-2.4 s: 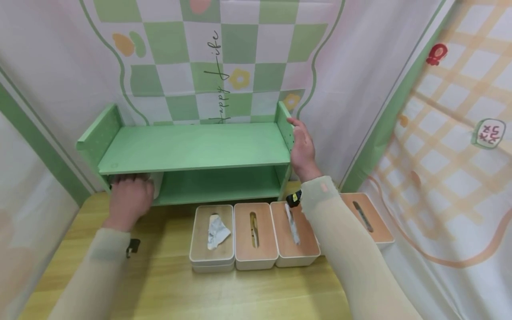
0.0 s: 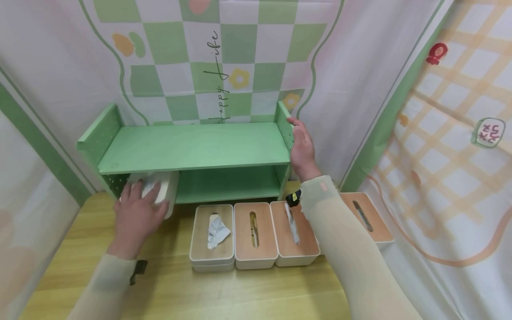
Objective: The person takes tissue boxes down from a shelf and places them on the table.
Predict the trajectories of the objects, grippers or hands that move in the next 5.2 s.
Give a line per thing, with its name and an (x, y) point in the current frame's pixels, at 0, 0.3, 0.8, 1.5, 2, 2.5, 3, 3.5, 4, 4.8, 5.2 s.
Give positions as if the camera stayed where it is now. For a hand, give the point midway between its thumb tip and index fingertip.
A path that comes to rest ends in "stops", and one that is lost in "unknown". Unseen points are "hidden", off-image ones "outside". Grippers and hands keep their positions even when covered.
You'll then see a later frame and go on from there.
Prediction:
all-white tissue box: (153, 191) (153, 191) (151, 192) (153, 195) (152, 197) (153, 199) (152, 206) (150, 217) (147, 233) (152, 245) (157, 243)
left hand: (174, 193) (166, 192) (136, 190) (138, 196) (141, 194) (146, 198) (143, 207) (139, 216) (137, 234) (142, 245) (147, 244)

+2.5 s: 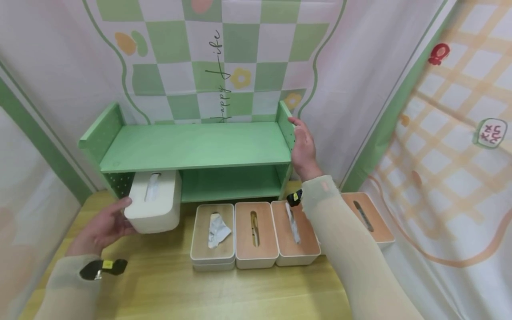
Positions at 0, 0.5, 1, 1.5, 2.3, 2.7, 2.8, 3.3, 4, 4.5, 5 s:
all-white tissue box: (154, 198) (153, 205) (151, 217) (148, 233) (153, 244) (157, 243) (159, 243) (167, 240) (171, 240) stops
left hand: (147, 197) (144, 207) (140, 215) (138, 233) (143, 244) (148, 244) (150, 243) (158, 242) (164, 241) stops

